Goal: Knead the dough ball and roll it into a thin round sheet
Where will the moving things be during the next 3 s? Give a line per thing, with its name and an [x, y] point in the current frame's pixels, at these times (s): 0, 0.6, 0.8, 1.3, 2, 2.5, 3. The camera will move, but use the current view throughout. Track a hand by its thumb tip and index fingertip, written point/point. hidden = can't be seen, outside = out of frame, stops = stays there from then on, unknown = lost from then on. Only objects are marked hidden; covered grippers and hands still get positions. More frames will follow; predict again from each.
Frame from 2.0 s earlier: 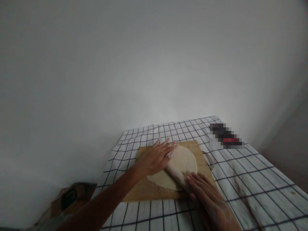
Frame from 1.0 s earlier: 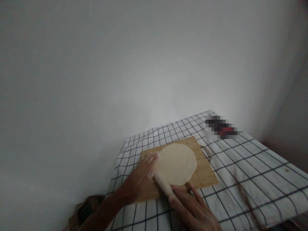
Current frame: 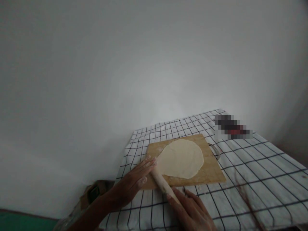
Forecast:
wooden rolling pin: [163, 184] [172, 185] [173, 183] [164, 192] [173, 182] [171, 189] [192, 174]
left hand: [146, 179]/[156, 166] [174, 150]/[179, 141] [173, 150]/[179, 141] [156, 165]/[163, 152] [172, 151]/[176, 142] [161, 168]/[168, 155] [188, 153]/[190, 140]
right hand: [177, 219]/[170, 198] [188, 206]/[182, 189] [188, 204]/[181, 188] [178, 218]/[174, 196] [187, 202]/[181, 185] [191, 217]/[184, 194] [216, 181]/[208, 175]

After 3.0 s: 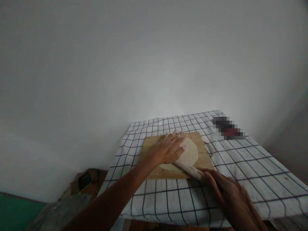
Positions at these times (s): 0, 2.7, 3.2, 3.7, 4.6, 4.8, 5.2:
wooden rolling pin: [185, 167] [155, 180] [175, 172] [173, 168] [188, 164] [189, 165] [174, 166]
left hand: [184, 148]/[186, 136] [146, 163]/[155, 150] [182, 146]/[188, 138] [181, 144]/[187, 136] [202, 134]/[205, 130] [204, 135]/[207, 131] [185, 143]/[190, 135]

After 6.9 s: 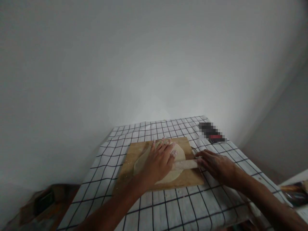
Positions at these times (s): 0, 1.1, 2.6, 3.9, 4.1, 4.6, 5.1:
wooden rolling pin: [177, 165] [177, 159] [171, 148] [173, 146] [178, 151] [174, 145] [169, 140]
left hand: [174, 154]/[176, 145] [172, 151]/[170, 141] [168, 143]/[166, 138] [172, 145]/[166, 137] [182, 155]/[176, 143] [173, 142]/[169, 135] [166, 137]/[164, 135]
right hand: [200, 160]/[196, 159] [193, 144]/[194, 148] [182, 137]/[182, 133] [184, 135]/[181, 133] [195, 142]/[189, 140] [183, 129]/[182, 132] unknown

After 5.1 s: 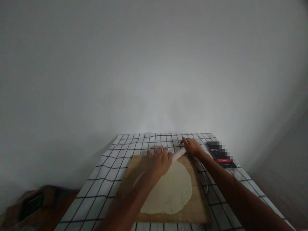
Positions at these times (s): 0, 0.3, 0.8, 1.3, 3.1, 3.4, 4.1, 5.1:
wooden rolling pin: [174, 157] [185, 166] [179, 163] [169, 155] [171, 145] [172, 145] [175, 144] [179, 142]
round dough sheet: [166, 187] [166, 187] [166, 187] [166, 187] [166, 187] [188, 196] [179, 190] [194, 175]
left hand: [171, 153]/[169, 151] [191, 175]/[185, 160] [179, 164]/[176, 154] [166, 148]/[166, 148] unknown

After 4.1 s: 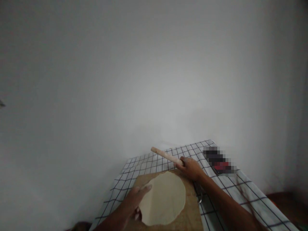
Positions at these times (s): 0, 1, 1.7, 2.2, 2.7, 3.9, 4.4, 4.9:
wooden rolling pin: [170, 158] [175, 155] [177, 153] [178, 152] [178, 153] [177, 152] [177, 152] [178, 181]
round dough sheet: [162, 198] [164, 182] [122, 176] [154, 195] stops
left hand: [152, 185]/[152, 200] [157, 156]/[152, 165] [124, 149]/[123, 153] [157, 152]/[157, 152] [175, 194]/[181, 178] unknown
right hand: [176, 164]/[181, 166] [179, 161]/[184, 163] [181, 159]/[185, 163] [182, 158]/[186, 163] [182, 159]/[186, 164] [181, 160]/[188, 165] [181, 160]/[188, 165] [192, 190]/[205, 194]

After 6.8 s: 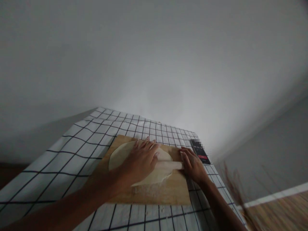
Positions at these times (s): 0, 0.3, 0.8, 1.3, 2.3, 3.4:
wooden rolling pin: [164, 165] [165, 165] [164, 163] [163, 161] [164, 164] [164, 175]
left hand: [156, 155]/[160, 148] [157, 157]/[160, 148] [157, 154]/[160, 147] [155, 155]/[158, 145] [157, 157]/[158, 146] [159, 170]/[163, 155]
right hand: [184, 155]/[178, 151] [184, 160]/[177, 152] [183, 154]/[177, 149] [183, 161]/[177, 153] [184, 165]/[179, 156] [187, 179]/[182, 168]

